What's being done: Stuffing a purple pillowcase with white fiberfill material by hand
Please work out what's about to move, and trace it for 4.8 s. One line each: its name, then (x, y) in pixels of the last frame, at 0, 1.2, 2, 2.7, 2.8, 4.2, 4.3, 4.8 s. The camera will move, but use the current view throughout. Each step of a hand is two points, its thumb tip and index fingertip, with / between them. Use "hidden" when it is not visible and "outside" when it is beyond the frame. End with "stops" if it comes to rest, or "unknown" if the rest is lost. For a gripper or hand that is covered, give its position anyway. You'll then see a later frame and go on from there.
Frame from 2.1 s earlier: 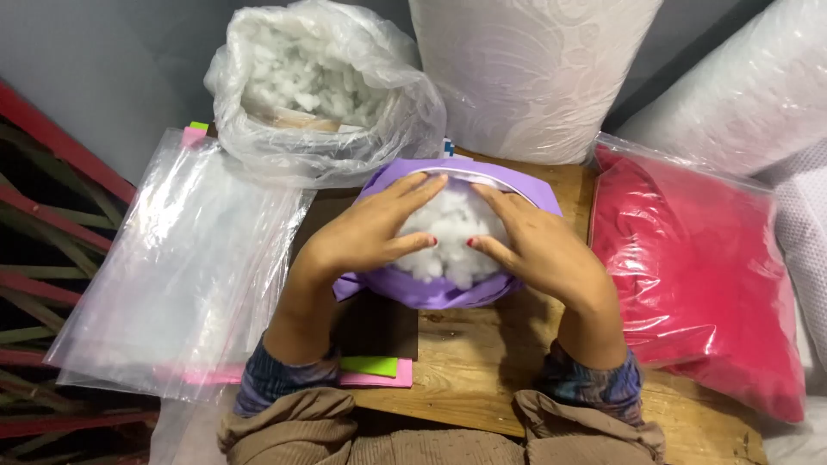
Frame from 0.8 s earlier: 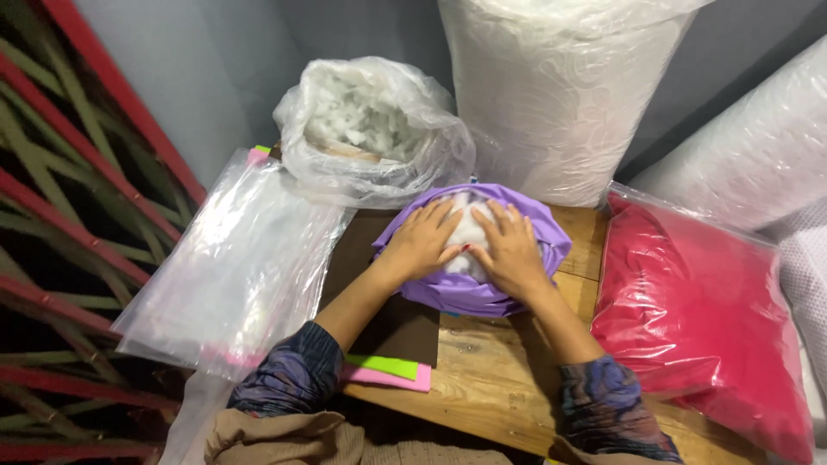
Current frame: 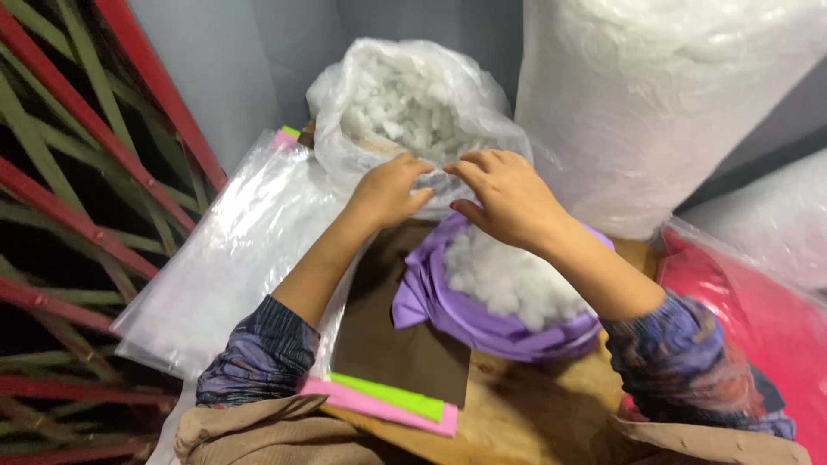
handful of white fiberfill: hidden (422, 100) (580, 226) (544, 219) (543, 222) (576, 250) (582, 243) (580, 241)
left hand: (429, 196)/(430, 172) (416, 102)/(411, 86) (572, 221)/(590, 200) (532, 185)/(547, 205) (538, 185)/(551, 209) (583, 268)/(586, 243) (574, 264)/(581, 238) (566, 248)/(576, 223)
right hand: (455, 206)/(452, 172) (463, 112)/(450, 95) (579, 234)/(582, 217) (591, 245)/(592, 199) (617, 227)/(625, 187) (587, 257)/(594, 242) (606, 253)/(614, 244) (605, 269)/(610, 264)

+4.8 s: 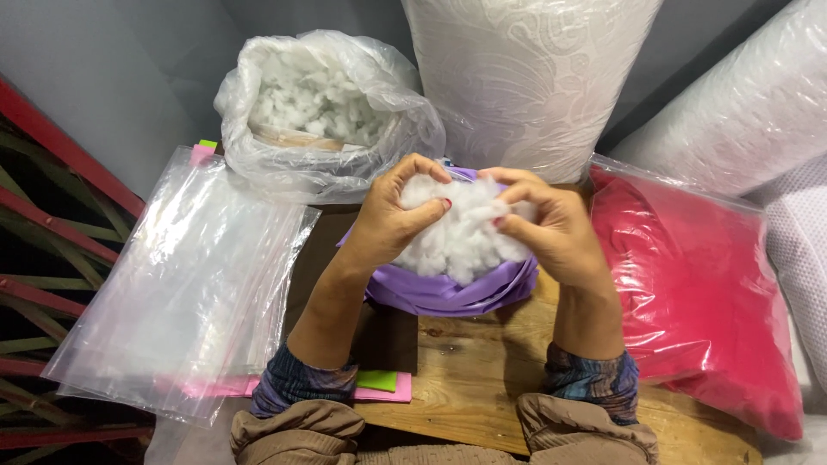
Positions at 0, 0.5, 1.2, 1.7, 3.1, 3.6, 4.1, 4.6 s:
handful of white fiberfill: (459, 201) (429, 187) (425, 194) (449, 205) (461, 216) (464, 199) (491, 186) (466, 198)
left hand: (448, 211)/(450, 185) (412, 188)/(412, 159) (432, 211)/(441, 165) (437, 231)/(463, 159) (419, 175)/(414, 149) (434, 175)/(435, 154) (446, 206)/(450, 149) (445, 224)/(454, 138)
right hand: (486, 223)/(492, 217) (498, 202)/(501, 195) (479, 237)/(467, 210) (481, 219)/(480, 204) (487, 233)/(491, 227) (471, 217)/(475, 209) (515, 189)/(535, 194) (487, 216)/(487, 187)

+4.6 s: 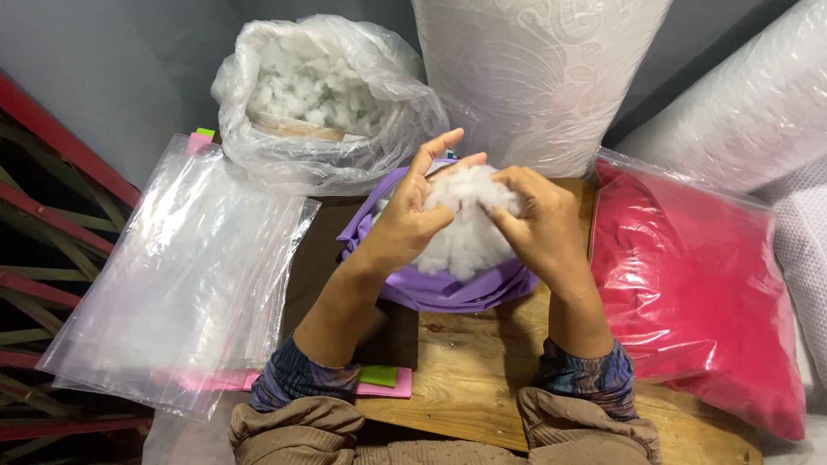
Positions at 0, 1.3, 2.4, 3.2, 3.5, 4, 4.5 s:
handful of white fiberfill: (470, 192) (526, 204) hidden hidden hidden hidden hidden
left hand: (448, 219)/(459, 129) (412, 185)/(414, 120) (434, 233)/(434, 180) (439, 221)/(436, 182) (426, 220)/(423, 187) (451, 225)/(445, 177) (460, 253)/(445, 187)
right hand: (491, 211)/(492, 181) (517, 223)/(538, 222) (488, 219)/(493, 205) (438, 221)/(442, 183) (451, 218)/(457, 185) (457, 214)/(459, 172) (444, 224)/(452, 189)

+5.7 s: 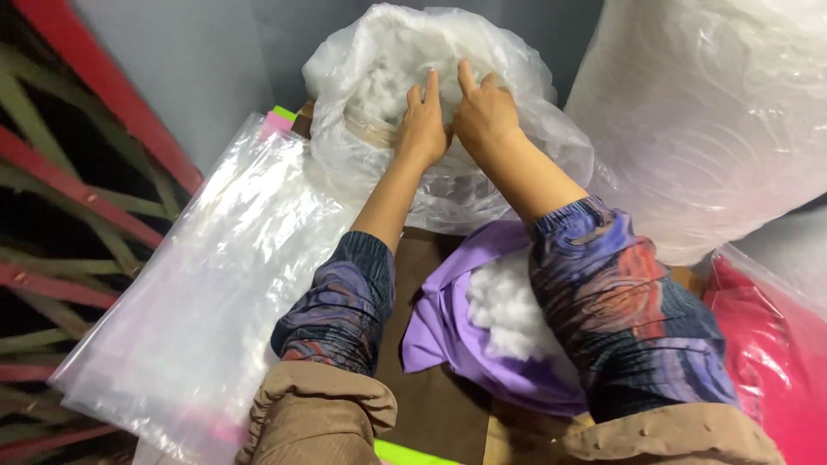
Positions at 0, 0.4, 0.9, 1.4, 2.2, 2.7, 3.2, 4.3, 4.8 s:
handful of white fiberfill: hidden (454, 102) (575, 187) (687, 322) (698, 338) (680, 314) (705, 344) (677, 328) (683, 331)
left hand: (445, 131)/(430, 72) (445, 127)/(436, 69) (575, 184)/(582, 167) (675, 338)/(701, 300) (687, 343)/(675, 322) (707, 344)/(673, 319) (748, 383)/(702, 356) (669, 337)/(684, 294) (677, 354)/(672, 310)
right hand: (465, 112)/(474, 102) (472, 111)/(475, 104) (613, 238)/(613, 197) (698, 432)/(802, 349) (736, 404)/(747, 399) (760, 388)/(776, 383) (686, 365)/(713, 338) (746, 375)/(757, 361) (714, 351)/(712, 337)

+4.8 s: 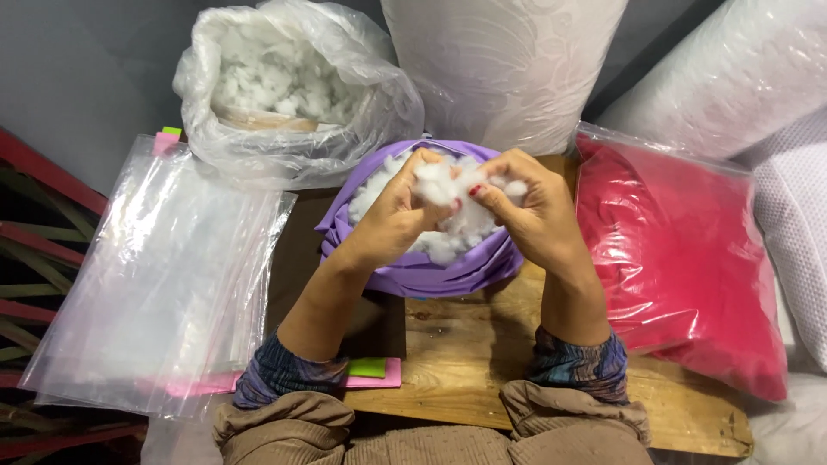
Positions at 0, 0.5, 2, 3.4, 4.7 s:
handful of white fiberfill: (455, 183) (449, 169) (458, 174) (469, 183) (499, 167)
left hand: (459, 203)/(451, 173) (427, 166)/(423, 148) (453, 187)/(449, 165) (451, 190)/(441, 180) (433, 227)/(428, 169)
right hand: (472, 188)/(473, 180) (485, 188)/(500, 186) (471, 180)/(471, 159) (451, 209)/(453, 163) (487, 181)/(475, 147)

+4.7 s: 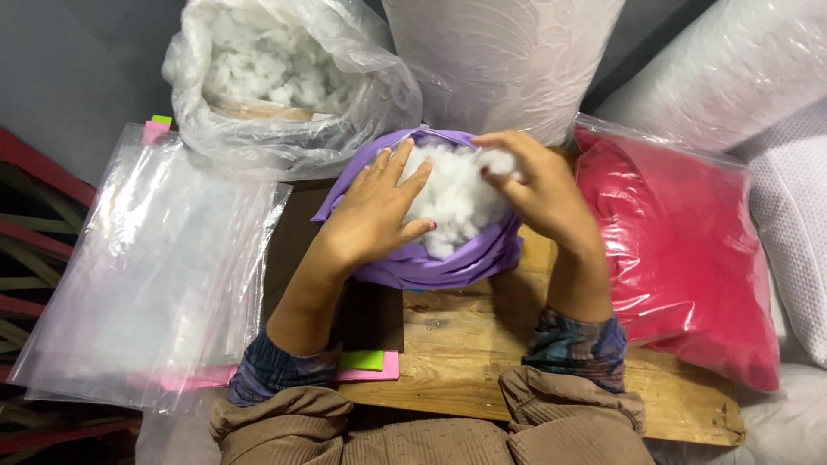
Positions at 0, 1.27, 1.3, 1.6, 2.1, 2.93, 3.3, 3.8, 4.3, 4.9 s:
handful of white fiberfill: (496, 164) (482, 195) (485, 196) (524, 187) (463, 176) hidden hidden hidden hidden hidden
left hand: (429, 225)/(424, 166) (436, 195)/(431, 163) (434, 194)/(432, 160) (412, 188)/(415, 162) (431, 208)/(436, 156) (427, 225)/(421, 188) (456, 205)/(448, 162) (435, 182)/(440, 174) (410, 169)/(417, 147) (413, 201)/(409, 166)
right hand: (484, 178)/(472, 143) (454, 205)/(450, 185) (456, 206)/(451, 187) (484, 196)/(483, 178) (457, 200)/(458, 148) (468, 199)/(460, 181) (482, 183)/(475, 165) (499, 171)/(502, 139) (494, 163)/(497, 129) (424, 210)/(423, 173)

